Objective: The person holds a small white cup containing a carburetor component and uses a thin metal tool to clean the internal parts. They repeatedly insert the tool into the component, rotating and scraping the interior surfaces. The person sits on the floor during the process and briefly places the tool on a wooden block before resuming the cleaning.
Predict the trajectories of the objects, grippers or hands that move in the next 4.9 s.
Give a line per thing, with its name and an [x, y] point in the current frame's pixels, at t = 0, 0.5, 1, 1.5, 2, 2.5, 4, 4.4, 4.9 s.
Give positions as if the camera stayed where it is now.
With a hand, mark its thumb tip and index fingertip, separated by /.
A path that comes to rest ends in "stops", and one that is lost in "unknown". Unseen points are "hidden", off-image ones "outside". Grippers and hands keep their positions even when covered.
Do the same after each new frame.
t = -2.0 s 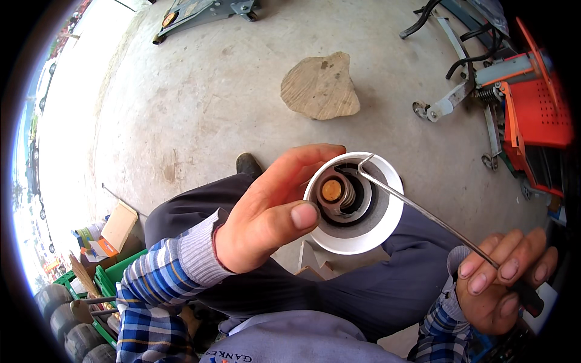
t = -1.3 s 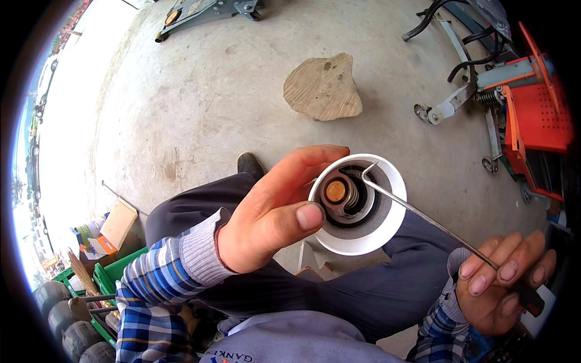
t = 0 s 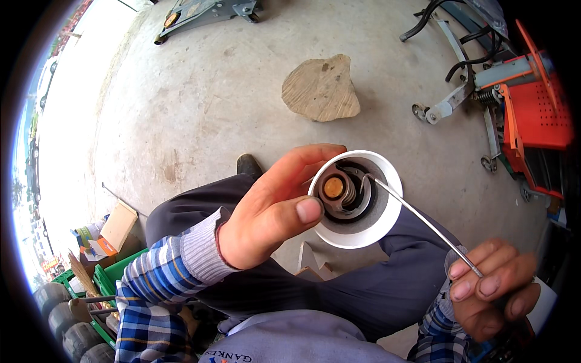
red and white paper cup: [355, 199] [357, 199] [351, 197] [351, 198] [351, 199] [349, 196] [339, 195] [336, 179] [341, 165]
metal spring valve with brass cap: [340, 191] [342, 190] [336, 190] [336, 190] [336, 191] [333, 189] [331, 189] [329, 177] [333, 166]
hook pick with red and black handle: [445, 239] [435, 252] [410, 262] [406, 267] [414, 259] [426, 243] [431, 275] [443, 283] [456, 277]
right hand: [472, 336]/[506, 303] [457, 351]/[483, 352] outside outside outside outside/[464, 360] [416, 346]/[442, 336] [432, 309]/[443, 321] [446, 315]/[461, 304]

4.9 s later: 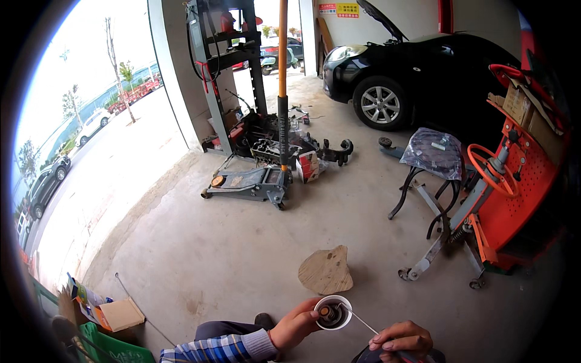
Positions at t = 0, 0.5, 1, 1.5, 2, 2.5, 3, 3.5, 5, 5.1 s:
red and white paper cup: [333, 312] [326, 292] [335, 230] [375, 54] outside hidden hidden hidden hidden hidden
metal spring valve with brass cap: [329, 313] [323, 295] [332, 230] [372, 53] outside hidden hidden hidden hidden hidden
hook pick with red and black handle: [377, 333] [434, 272] [410, 241] [468, 315] outside hidden hidden hidden hidden [516, 345]
left hand: [316, 311]/[330, 302] [311, 289]/[327, 286] [317, 221]/[332, 225] [347, 31]/[365, 66] unknown
right hand: [382, 353]/[387, 345] [453, 283]/[450, 276] [400, 242]/[400, 241] [473, 356]/[478, 352] unknown

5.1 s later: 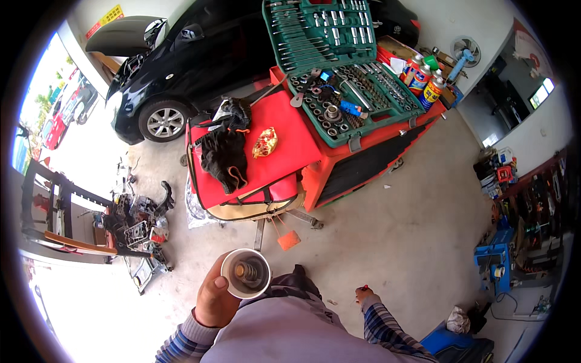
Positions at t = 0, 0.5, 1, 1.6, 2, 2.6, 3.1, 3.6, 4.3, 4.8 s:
red and white paper cup: [246, 273] [165, 251] [149, 238] [152, 282] [146, 337] outside outside [182, 360] [213, 353] [228, 362]
metal spring valve with brass cap: [246, 271] [165, 250] [149, 237] [152, 281] [145, 336] outside outside [181, 360] [211, 353] [227, 362]
hook pick with red and black handle: [363, 289] [366, 232] [357, 109] [248, 187] [153, 300] [164, 353] [226, 348] [229, 339] [255, 336] [257, 341]
silver spring valve with black rim: [332, 113] [332, 113] [341, 113] [191, 194] [118, 310] outside [203, 358] [223, 351] [241, 345] [242, 354]
left hand: [222, 278]/[247, 253] [143, 252]/[168, 239] [129, 241]/[152, 228] [134, 291]/[150, 271] [134, 345]/[145, 324] outside outside outside/[182, 351] [209, 359]/[208, 345] outside/[223, 355]
right hand: [358, 289]/[358, 292] [357, 232]/[358, 231] [350, 118]/[356, 102] [232, 202]/[227, 174] [138, 297]/[148, 275] [151, 350]/[159, 340] [215, 344]/[220, 339] [222, 339]/[227, 335] [252, 337]/[253, 333] [254, 342]/[254, 338]

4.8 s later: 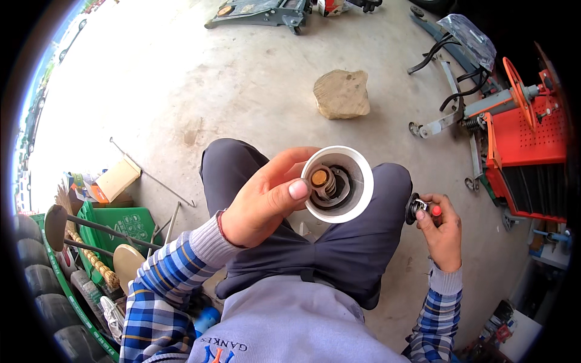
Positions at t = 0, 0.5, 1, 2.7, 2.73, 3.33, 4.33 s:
red and white paper cup: [337, 184] [303, 132] [301, 88] [323, 116] [322, 116] [322, 114] [326, 117]
metal spring valve with brass cap: [325, 182] [295, 130] [294, 88] [317, 117] [317, 117] [313, 112] [318, 107]
hook pick with red and black handle: [432, 211] [373, 86] [355, 100] [368, 124] [365, 123] [383, 106] [399, 98]
silver spring valve with black rim: [415, 209] [367, 87] [351, 96] [342, 85] stops
left hand: [305, 180]/[326, 153] [279, 124]/[300, 116] [278, 79]/[295, 80] [304, 108]/[316, 106] [304, 110]/[316, 108] [304, 106]/[315, 106] [305, 104]/[321, 109]
right hand: [421, 208]/[426, 199] [373, 91]/[378, 85] [355, 103]/[359, 94] [373, 144]/[380, 128] [370, 144]/[378, 128] [370, 141]/[398, 98] [455, 86]/[431, 73]

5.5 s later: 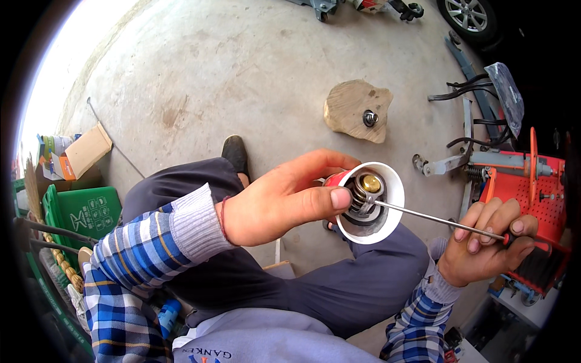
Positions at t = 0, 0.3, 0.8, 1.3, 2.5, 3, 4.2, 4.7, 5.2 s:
metal spring valve with brass cap: [364, 195] [355, 194] [357, 198] hidden [358, 199] hidden [351, 194] [352, 193] [354, 190]
hook pick with red and black handle: [472, 230] [459, 242] [462, 244] [458, 246] [456, 248] [455, 247] [427, 283] [428, 284] [408, 292]
right hand: [533, 250]/[516, 222] [508, 281]/[505, 238] [506, 266]/[506, 239] [516, 277]/[502, 240] [512, 285]/[511, 238] [517, 278]/[503, 244] [434, 341]/[466, 295] [429, 347]/[459, 311] [416, 331]/[428, 329]

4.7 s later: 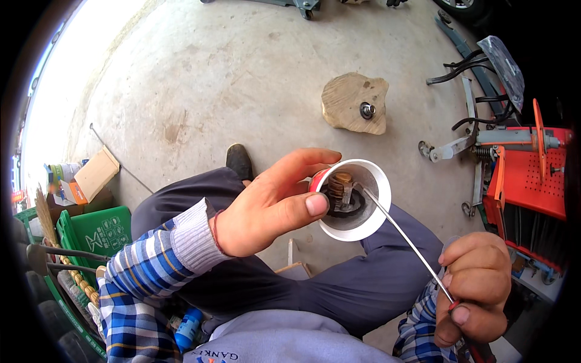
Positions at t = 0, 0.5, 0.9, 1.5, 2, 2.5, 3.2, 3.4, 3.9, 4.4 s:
red and white paper cup: [352, 200] [353, 200] [348, 191] [338, 182] [338, 191] [338, 202] [352, 240] [348, 246] [344, 242] [343, 229]
metal spring valve with brass cap: [341, 192] [342, 189] [335, 184] [330, 174] [328, 181] [327, 189] [344, 227] [339, 232] [337, 227] [336, 219]
hook pick with red and black handle: [436, 278] [416, 287] [429, 270] [369, 104] [346, 96] [303, 97] stops
left hand: [326, 196]/[337, 161] [328, 197]/[336, 158] [314, 185]/[333, 155] [309, 178]/[326, 145] unknown
right hand: [427, 350]/[458, 313] [415, 333]/[426, 332] [438, 338]/[456, 328] [366, 130]/[360, 116] [346, 118]/[344, 106] [413, 277]/[410, 275] [346, 336]/[347, 325] [351, 326]/[354, 314] [350, 330]/[355, 317] [428, 340]/[420, 315]

